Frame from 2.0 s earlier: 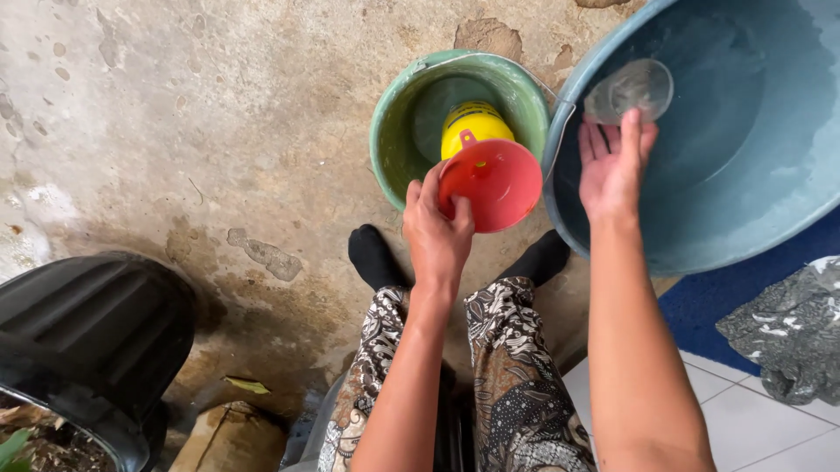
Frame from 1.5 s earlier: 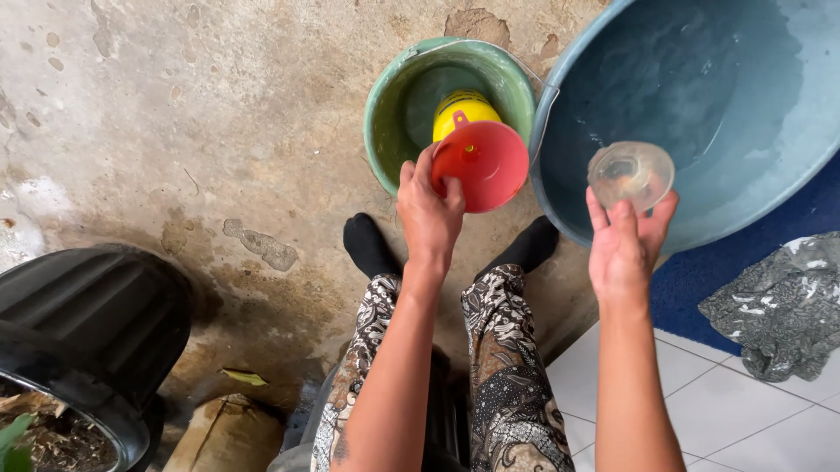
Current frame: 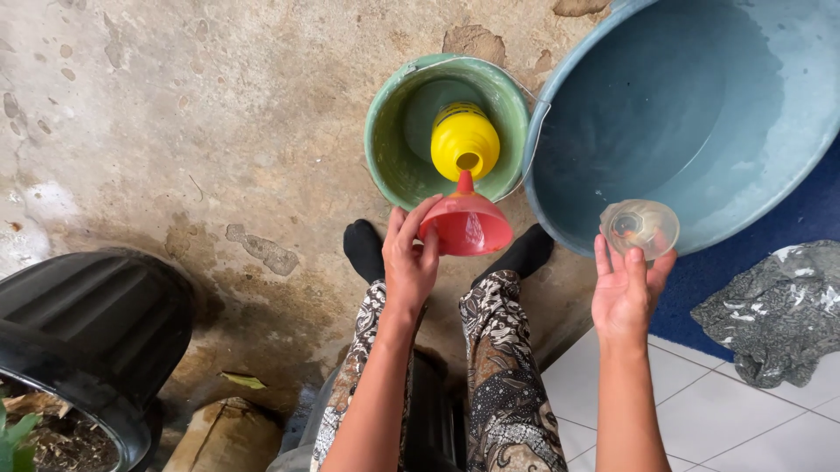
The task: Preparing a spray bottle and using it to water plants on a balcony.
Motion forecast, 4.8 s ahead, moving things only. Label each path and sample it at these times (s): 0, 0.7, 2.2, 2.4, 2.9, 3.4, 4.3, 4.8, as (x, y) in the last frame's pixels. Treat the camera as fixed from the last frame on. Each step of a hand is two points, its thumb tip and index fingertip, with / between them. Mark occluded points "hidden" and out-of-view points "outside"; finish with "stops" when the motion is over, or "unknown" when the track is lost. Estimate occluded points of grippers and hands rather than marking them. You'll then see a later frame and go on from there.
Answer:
red plastic funnel: (466, 220) (473, 182) (477, 208) (475, 220) (475, 191) (479, 176) (481, 221) (483, 228)
clear plastic cup: (639, 229) (607, 219) (640, 209) (642, 222) (573, 217) (559, 187) (683, 241) (663, 239)
left hand: (432, 226)/(436, 196) (440, 192)/(436, 159) (440, 215)/(448, 181) (439, 228)/(447, 193) (441, 202)/(439, 167) (447, 191)/(443, 154) (449, 230)/(448, 195) (450, 244)/(452, 209)
right hand: (637, 250)/(660, 229) (602, 244)/(629, 215) (648, 232)/(661, 209) (649, 244)/(664, 223) (574, 244)/(616, 205) (523, 220)/(582, 179) (708, 266)/(697, 240) (674, 257)/(677, 243)

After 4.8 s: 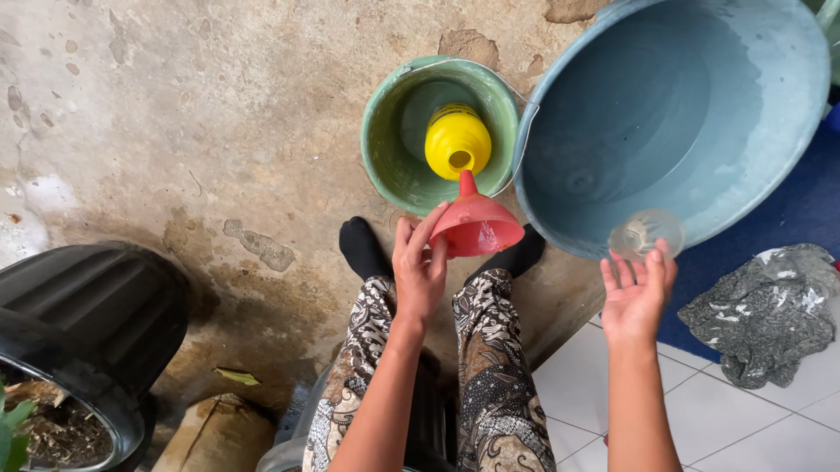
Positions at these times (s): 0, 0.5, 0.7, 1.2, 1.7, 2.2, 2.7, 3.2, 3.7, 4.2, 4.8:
red plastic funnel: (474, 222) (565, 197) (578, 181) (657, 125) stops
clear plastic cup: (647, 236) (642, 205) (646, 192) (595, 150) stops
blue pump sprayer head: hidden hidden outside outside outside (600, 240) (495, 264) (497, 271) (501, 260) (484, 205) (464, 164)
left hand: (442, 237)/(444, 203) (537, 203)/(537, 175) (553, 187)/(548, 159) (564, 202)/(552, 162) (597, 198)/(583, 172) (522, 187)/(546, 192) (444, 228)/(464, 220) (434, 244)/(472, 225) (438, 239)/(476, 216) (419, 174)/(449, 182) (388, 204)/(407, 207)
right hand: (658, 254)/(662, 241) (611, 207)/(668, 194) (614, 195)/(671, 182) (755, 171)/(838, 149) outside (683, 296)/(712, 305) (512, 325)/(526, 329) (510, 333)/(523, 336) (512, 314)/(527, 317) (487, 241)/(497, 238) (460, 189)/(467, 181)

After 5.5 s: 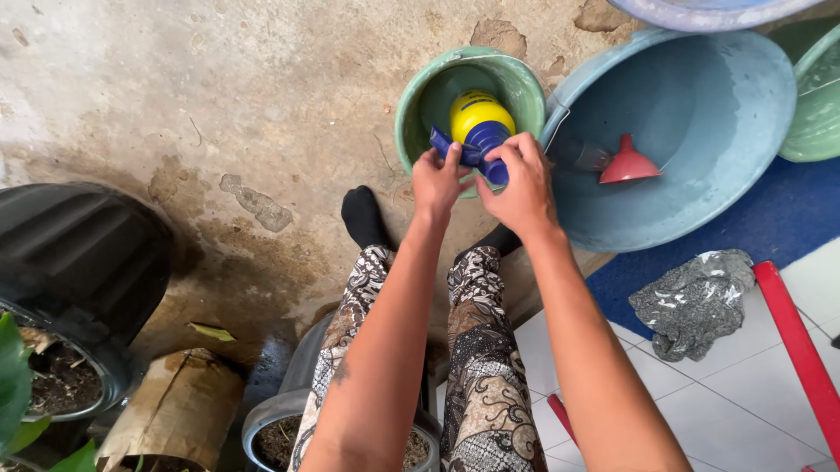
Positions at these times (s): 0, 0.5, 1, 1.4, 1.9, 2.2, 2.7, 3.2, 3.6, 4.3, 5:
yellow sprayer bottle: (479, 117) (479, 117) (479, 117) (479, 117) (479, 117) (479, 117) (479, 117) (479, 117) (479, 117) (470, 120) (471, 173)
blue pump sprayer head: (486, 148) (478, 145) (491, 132) (502, 141) (482, 152) (485, 148) (494, 146) (491, 136) (511, 134) (475, 150) (494, 227)
left hand: (456, 141)/(448, 143) (459, 122)/(434, 118) (511, 152)/(465, 114) (490, 167)/(494, 133) (465, 164)/(462, 180) (503, 154)/(463, 138) (489, 186)/(476, 137) (475, 140)/(460, 112) (488, 157)/(514, 122) (432, 167)/(431, 169) (450, 153)/(487, 165)
right hand: (483, 173)/(496, 156) (486, 172)/(500, 133) (456, 167)/(495, 150) (517, 182)/(549, 123) (503, 177)/(517, 156) (462, 177)/(480, 183) (524, 172)/(533, 132) (464, 173)/(484, 184) (484, 206)/(494, 197) (471, 175)/(496, 167) (480, 254)/(487, 249)

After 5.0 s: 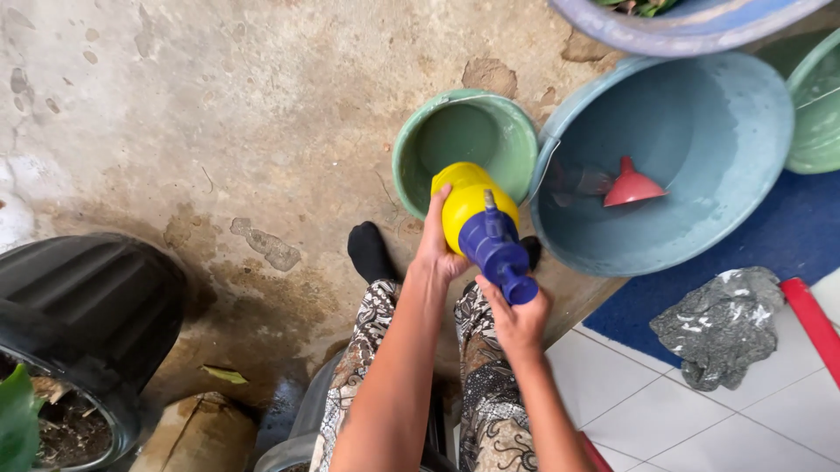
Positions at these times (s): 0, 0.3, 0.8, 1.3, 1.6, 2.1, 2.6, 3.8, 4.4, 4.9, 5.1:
yellow sprayer bottle: (470, 201) (483, 250) (526, 430) outside outside hidden hidden hidden hidden hidden hidden
blue pump sprayer head: (496, 253) (517, 303) outside outside outside hidden hidden hidden hidden hidden hidden
left hand: (448, 183)/(485, 191) (451, 234)/(497, 240) (467, 337)/(561, 331) (535, 392)/(577, 360) outside unknown
right hand: (482, 280)/(490, 275) (497, 333)/(505, 328) outside outside unknown

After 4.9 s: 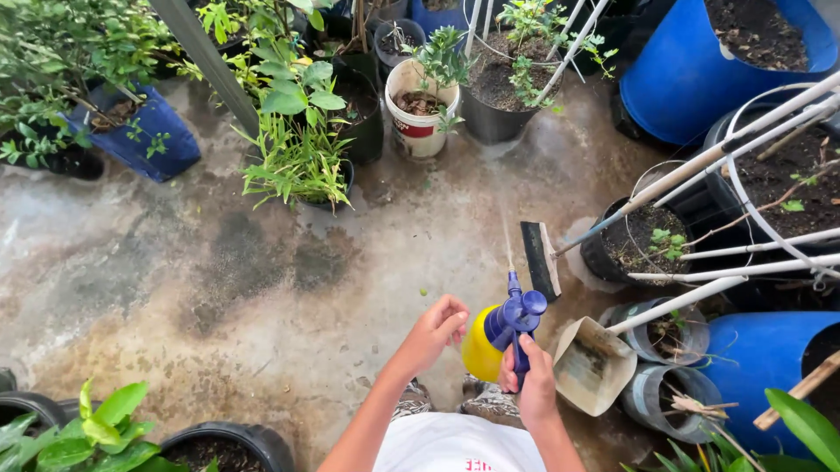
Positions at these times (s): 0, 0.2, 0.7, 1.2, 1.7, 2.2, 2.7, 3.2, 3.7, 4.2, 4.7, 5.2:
yellow sprayer bottle: (484, 349) (494, 337) (532, 305) (541, 315) (546, 331) (522, 346) (544, 292) (524, 319) (525, 312) (486, 354) (499, 376) (486, 366)
blue pump sprayer head: (516, 321) (521, 302) (555, 274) (562, 278) (579, 317) (554, 323) (540, 300) (552, 286) (551, 295) (494, 325) (509, 347) (493, 338)
left hand: (462, 316)/(464, 317) (479, 291)/(481, 292) (477, 285)/(481, 289) (582, 263)/(563, 246) (637, 229)/(616, 243) (602, 228)/(582, 243) (546, 244)/(532, 254) (567, 206)/(550, 222) (567, 228)/(549, 240) (493, 224)/(486, 238) (496, 297)/(490, 310) (495, 245)/(487, 259)
right hand: (527, 338)/(512, 366) (534, 320)/(522, 349) (567, 288)/(553, 316) (550, 303)/(545, 329) (549, 331)/(550, 344) (530, 338)/(535, 351) (514, 303)/(526, 323) (521, 289)/(531, 310) (529, 305)/(539, 318) (502, 348)/(515, 361) (498, 359)/(512, 369) (497, 361)/(510, 370)

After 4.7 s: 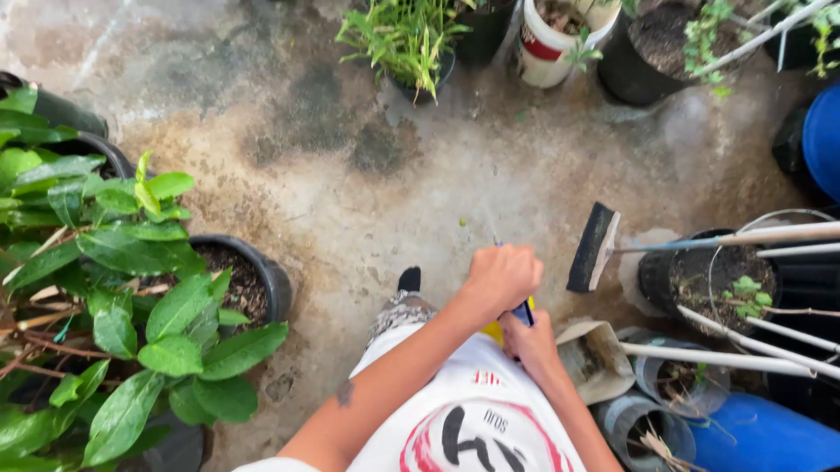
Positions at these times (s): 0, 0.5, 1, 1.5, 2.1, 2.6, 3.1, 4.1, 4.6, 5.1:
yellow sprayer bottle: (496, 329) (488, 314) (496, 316) (525, 311) (566, 305) (604, 332) (605, 322) (588, 328) (554, 343) (544, 339)
blue pump sprayer head: (520, 309) (509, 294) (521, 303) (509, 268) (644, 300) (664, 329) (669, 317) (638, 312) (614, 315) (603, 325)
left hand: (534, 257)/(521, 267) (565, 203)/(547, 214) (579, 230)/(558, 239) (518, 226)/(504, 236) (658, 286)/(664, 252) (598, 297)/(593, 288) (575, 286)/(573, 281) (587, 295)/(585, 293) (605, 297)/(603, 295) (675, 316)/(647, 294)
right hand: (503, 314)/(511, 329) (501, 315)/(508, 329) (507, 312)/(511, 324) (495, 284)/(503, 296) (590, 311)/(582, 326) (629, 345)/(620, 359) (634, 330)/(622, 348) (606, 332)/(600, 347) (580, 329)/(578, 342) (566, 325)/(561, 342)

